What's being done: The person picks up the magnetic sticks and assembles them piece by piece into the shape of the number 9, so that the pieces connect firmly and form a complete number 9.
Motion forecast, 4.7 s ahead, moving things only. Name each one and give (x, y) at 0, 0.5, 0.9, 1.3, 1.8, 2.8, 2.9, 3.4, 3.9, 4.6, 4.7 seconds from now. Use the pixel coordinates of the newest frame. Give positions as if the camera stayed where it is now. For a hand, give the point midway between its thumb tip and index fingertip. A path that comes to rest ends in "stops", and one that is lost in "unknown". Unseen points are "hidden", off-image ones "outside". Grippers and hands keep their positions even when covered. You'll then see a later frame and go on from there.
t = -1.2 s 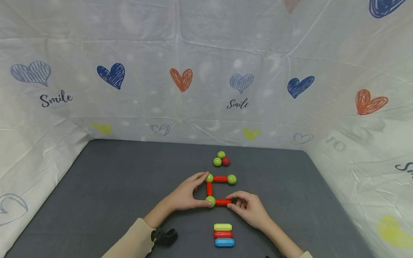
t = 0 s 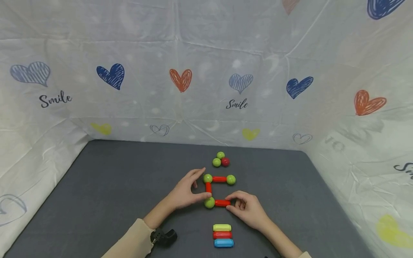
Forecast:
yellow magnetic stick: (222, 228) (222, 228) (222, 228) (222, 228) (221, 226) (233, 192) (236, 188) (240, 187) (240, 187) (237, 189) (236, 189)
left hand: (207, 181) (222, 173) (226, 178) stops
right hand: (224, 205) (224, 205) (224, 204) (227, 204) (224, 225) (234, 196) (237, 191) (242, 190) (241, 190) (237, 194) (236, 195)

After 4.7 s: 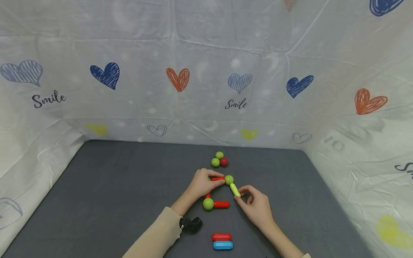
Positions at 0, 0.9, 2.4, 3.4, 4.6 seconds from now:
red magnetic ball: (224, 163) (224, 163) (224, 163) (224, 161) (237, 202)
right hand: (235, 196) (230, 198) (229, 163) (222, 162) (234, 202)

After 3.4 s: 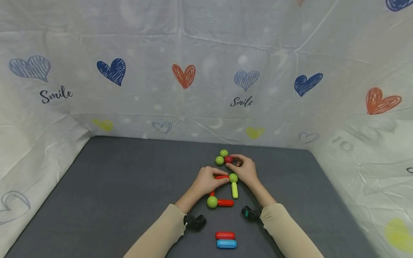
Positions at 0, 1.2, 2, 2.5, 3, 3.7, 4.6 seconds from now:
red magnetic ball: (228, 160) (241, 200) stops
left hand: (228, 177) (228, 177) (228, 176) (218, 173) (222, 191) (224, 205) (224, 200)
right hand: (227, 160) (238, 201) (237, 203) stops

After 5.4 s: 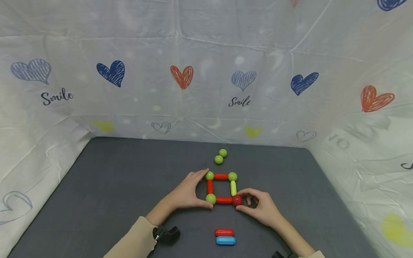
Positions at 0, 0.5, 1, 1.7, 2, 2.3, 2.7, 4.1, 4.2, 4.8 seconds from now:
red magnetic stick: (224, 201) (224, 201) (224, 201) (224, 201) (224, 201) (224, 201) (224, 201) (225, 199) (225, 198) (223, 190)
yellow magnetic stick: (234, 188) (234, 188) (234, 188) (234, 188) (234, 188) (234, 188) (234, 188) (235, 186) (235, 185) (232, 178)
red magnetic ball: (237, 201) (237, 202) (237, 202) (237, 202) (237, 202) (237, 202) (237, 202) (237, 199) (237, 198) (235, 189)
right hand: (235, 203) (239, 190) (234, 175) (232, 178) (233, 178) (233, 178) (233, 178) (233, 188) (233, 187) (230, 180)

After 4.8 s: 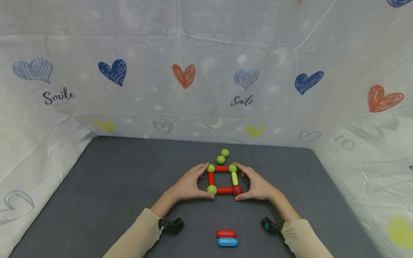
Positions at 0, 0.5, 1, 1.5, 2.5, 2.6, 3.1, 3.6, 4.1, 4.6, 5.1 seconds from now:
red magnetic stick: (226, 234) (226, 234) (226, 234) (226, 234) (226, 232) (226, 232) (238, 209) (249, 201) (247, 200) (238, 204) (237, 204)
left hand: (210, 179) (216, 166) (221, 175) (221, 175) (216, 177) stops
right hand: (233, 181) (232, 182) (233, 183) (240, 178) (228, 232) (228, 232) (239, 210) (249, 204) (247, 205) (237, 211) (236, 211)

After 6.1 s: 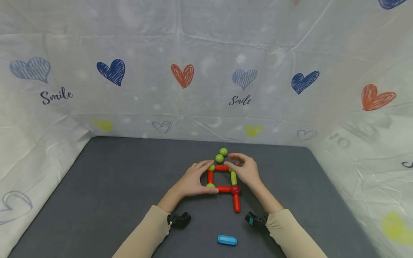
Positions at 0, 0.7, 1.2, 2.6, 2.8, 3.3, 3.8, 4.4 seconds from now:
green magnetic ball: (219, 158) (219, 158) (219, 157) (241, 222) stops
left hand: (215, 175) (215, 175) (215, 175) (215, 176) (215, 176) (215, 176) (224, 171) (239, 200)
right hand: (226, 160) (217, 158) (218, 158) (239, 222) stops

